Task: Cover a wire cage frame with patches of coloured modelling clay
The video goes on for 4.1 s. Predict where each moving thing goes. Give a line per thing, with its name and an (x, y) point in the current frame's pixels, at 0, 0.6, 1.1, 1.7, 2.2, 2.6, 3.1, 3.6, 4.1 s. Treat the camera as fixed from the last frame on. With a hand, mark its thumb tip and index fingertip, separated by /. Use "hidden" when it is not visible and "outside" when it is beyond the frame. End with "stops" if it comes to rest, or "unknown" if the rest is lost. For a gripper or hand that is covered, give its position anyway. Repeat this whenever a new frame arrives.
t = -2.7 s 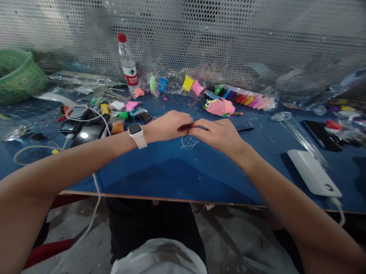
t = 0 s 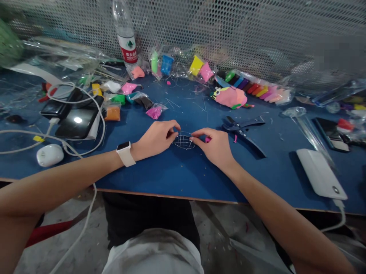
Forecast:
magenta clay lump: (208, 139) (208, 138) (207, 139) (207, 147) (204, 147) (205, 146) (205, 145) hidden hidden
left hand: (177, 133)/(180, 132) (176, 136)/(180, 134) (175, 132)/(178, 132) (180, 141)/(178, 145) (180, 141)/(178, 145) (180, 141)/(175, 148) (180, 140)/(174, 147) (175, 127)/(167, 140) (170, 126)/(161, 138)
right hand: (191, 136)/(189, 136) (192, 135)/(188, 130) (192, 137)/(190, 130) (186, 148)/(187, 145) (185, 149)/(188, 147) (185, 145)/(186, 143) (186, 141)/(187, 144) (209, 125)/(207, 134) (59, 252)/(62, 223)

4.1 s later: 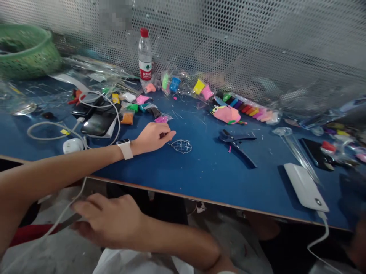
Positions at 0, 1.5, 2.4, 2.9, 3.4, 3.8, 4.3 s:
magenta clay lump: hidden (196, 121) (185, 124) (185, 126) (183, 126) stops
left hand: (175, 131)/(166, 142) (183, 127)/(190, 116) (189, 122)/(185, 126) (188, 121)/(184, 131) (185, 120)/(179, 129) (182, 128)/(181, 125) (178, 125)/(178, 124)
right hand: (69, 230)/(74, 205) (189, 122)/(197, 103) (181, 129)/(184, 118) (184, 124)/(182, 122) (183, 124)/(180, 124) (182, 123)/(181, 126) (178, 127)/(179, 126)

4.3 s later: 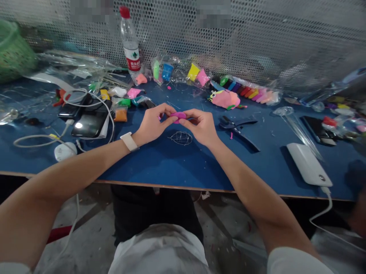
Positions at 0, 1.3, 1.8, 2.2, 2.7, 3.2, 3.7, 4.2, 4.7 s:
magenta clay lump: (179, 116) (196, 118) (199, 117) (199, 118) (196, 119) (194, 120) (189, 123) (196, 115) (194, 116)
small clear plastic bag: hidden (163, 110) (177, 111) (176, 112) (175, 115) (174, 115) (174, 107) (178, 108) (179, 118)
flat magenta clay piece: hidden (161, 112) (173, 113) (170, 115) (169, 117) (169, 116) (173, 104) (178, 105) (178, 121)
left hand: (176, 117)/(176, 116) (162, 112)/(163, 113) (169, 107)/(175, 110) (168, 106)/(173, 111) (169, 104)/(171, 115) (169, 102)/(171, 103) (175, 116)/(176, 117) (176, 108)/(175, 113) (178, 115)/(175, 117)
right hand: (176, 119)/(177, 118) (198, 105)/(193, 117) (181, 115)/(185, 114) (183, 111)/(186, 116) (184, 116)/(178, 117) (178, 119)/(178, 114) (179, 118)/(176, 119) (181, 115)/(180, 106) (186, 119)/(180, 120)

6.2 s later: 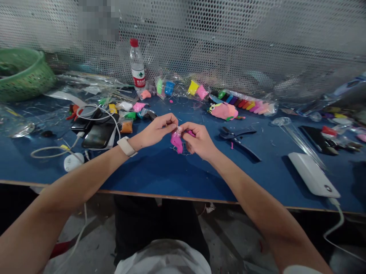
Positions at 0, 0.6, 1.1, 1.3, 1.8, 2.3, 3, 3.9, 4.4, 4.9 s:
magenta clay lump: (192, 133) (191, 140) (194, 148) (190, 147) (189, 146) (190, 149) (190, 142) (141, 184) hidden hidden
small clear plastic bag: (178, 136) (179, 139) (180, 134) (177, 137) (176, 139) (173, 133) (172, 130) (166, 124) (166, 123) hidden
flat magenta clay piece: (177, 142) (174, 154) (177, 148) (164, 148) (165, 155) (158, 133) (159, 141) hidden hidden hidden
left hand: (177, 125)/(174, 129) (186, 127)/(179, 131) (185, 124)/(178, 127) (184, 127)/(177, 129) (184, 126)/(176, 130) (188, 138)/(179, 134) (180, 127)/(174, 133) (166, 111)/(165, 123) (170, 117)/(169, 126) (169, 118)/(165, 128)
right hand: (181, 136)/(178, 134) (189, 151)/(179, 145) (182, 147)/(178, 140) (181, 152)/(171, 140) (181, 152)/(170, 144) (181, 156)/(164, 127) (178, 139)/(169, 131) (142, 190)/(138, 182) (153, 156)/(142, 154) (154, 111)/(140, 101)

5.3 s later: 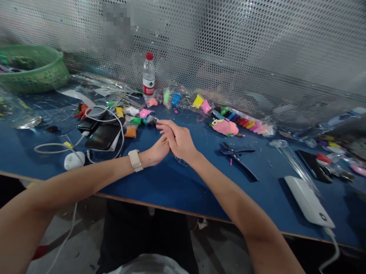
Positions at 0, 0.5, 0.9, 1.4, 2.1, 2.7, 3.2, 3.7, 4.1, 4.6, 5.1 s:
magenta clay lump: hidden hidden hidden hidden (196, 132) (187, 137) (185, 130) (189, 135) (196, 132) (186, 136) (190, 136)
left hand: (180, 135)/(177, 142) (157, 96)/(154, 97) (153, 96)/(156, 95) (180, 84)/(187, 80) (192, 139)/(201, 127) (189, 141)/(185, 139) (184, 132)/(186, 134) (188, 135)/(185, 141) (186, 135)/(195, 129) (185, 140)/(189, 131) (189, 138)/(182, 138)
right hand: (162, 128)/(153, 125) (212, 123)/(203, 145) (204, 126)/(209, 147) (216, 121)/(205, 141) (194, 137)/(196, 123) (191, 137)/(189, 136) (187, 143)/(181, 134) (187, 138)/(187, 134) (204, 129)/(205, 127) (183, 142)/(186, 136) (194, 131)/(195, 133)

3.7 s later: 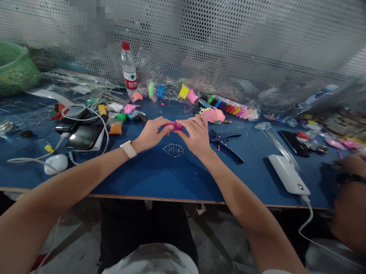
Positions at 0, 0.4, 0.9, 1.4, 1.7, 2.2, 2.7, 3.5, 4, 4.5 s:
magenta clay lump: (174, 126) (181, 122) (172, 127) (176, 126) (181, 123) (185, 124) (184, 126) (177, 122) (175, 131) (175, 129)
left hand: (173, 126)/(172, 132) (171, 126)/(180, 119) (173, 131)/(175, 121) (176, 128)/(170, 130) (171, 129)/(180, 116) (178, 134)/(188, 114) (175, 138)/(185, 121) (170, 122)/(169, 124) (178, 133)/(165, 134) (173, 132)/(175, 128)
right hand: (173, 129)/(173, 125) (188, 117)/(190, 116) (168, 132)/(171, 126) (177, 120)/(181, 123) (184, 118)/(183, 120) (186, 115)/(179, 125) (173, 124)/(177, 134) (176, 123)/(179, 119) (177, 126)/(167, 131) (171, 128)/(172, 122)

